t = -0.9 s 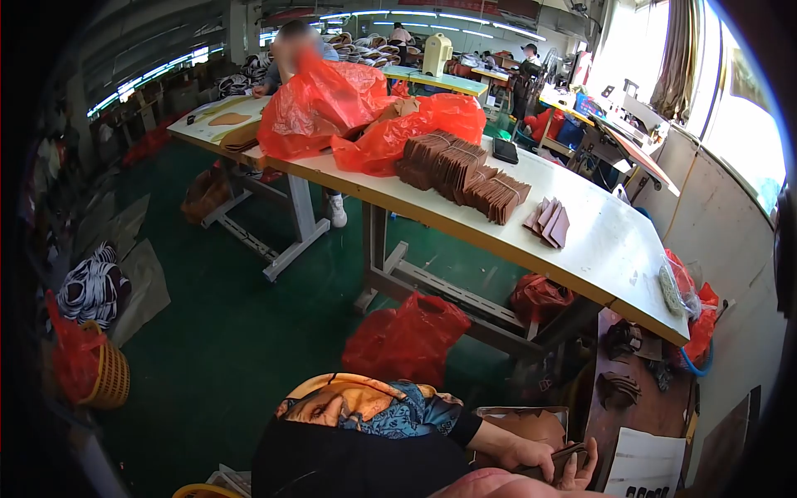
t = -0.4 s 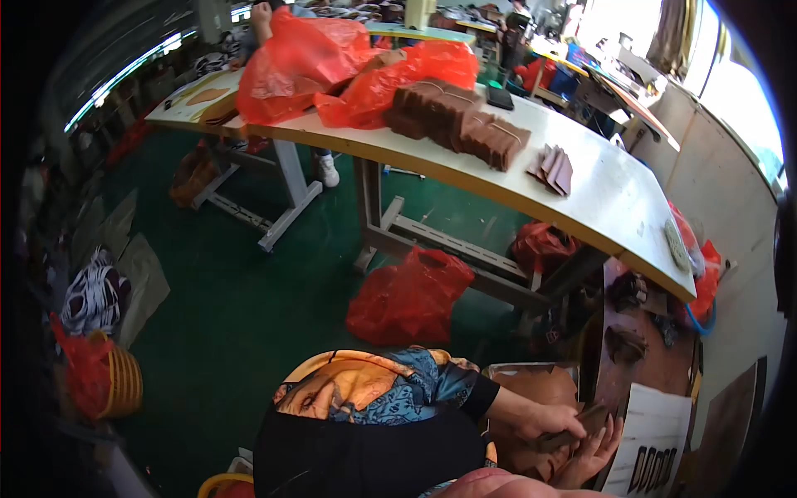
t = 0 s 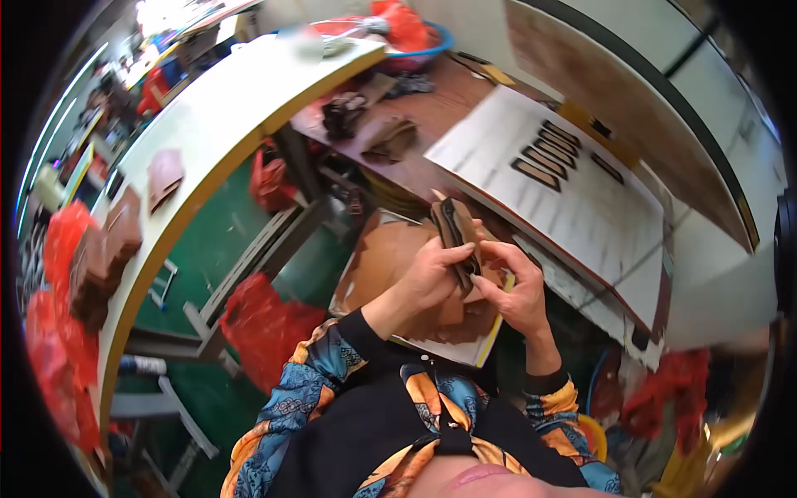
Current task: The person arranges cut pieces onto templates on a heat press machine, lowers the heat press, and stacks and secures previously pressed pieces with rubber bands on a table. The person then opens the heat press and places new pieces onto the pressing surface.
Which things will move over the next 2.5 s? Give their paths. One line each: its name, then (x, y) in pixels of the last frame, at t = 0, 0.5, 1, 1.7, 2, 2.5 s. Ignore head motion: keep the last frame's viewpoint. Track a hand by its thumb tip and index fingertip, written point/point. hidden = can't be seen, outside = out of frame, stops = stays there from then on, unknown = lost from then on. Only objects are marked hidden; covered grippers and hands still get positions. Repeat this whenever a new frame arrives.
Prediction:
stack of brown and black cut pieces: (456, 239) (521, 232) (609, 214) (552, 169) (564, 170) (579, 181)
black-edged tan cut piece: hidden (548, 246) (604, 237) (604, 189) (604, 181) (614, 170)
left hand: (468, 245)/(478, 224) (536, 260)/(542, 247) (605, 237)/(605, 230) (560, 171)/(567, 171) (567, 177)/(578, 172) (588, 186)/(589, 191)
right hand: (479, 279)/(486, 245) (561, 271)/(570, 246) (647, 224)/(645, 216) (620, 192)/(620, 191) (619, 180)/(623, 179) (606, 184)/(606, 180)

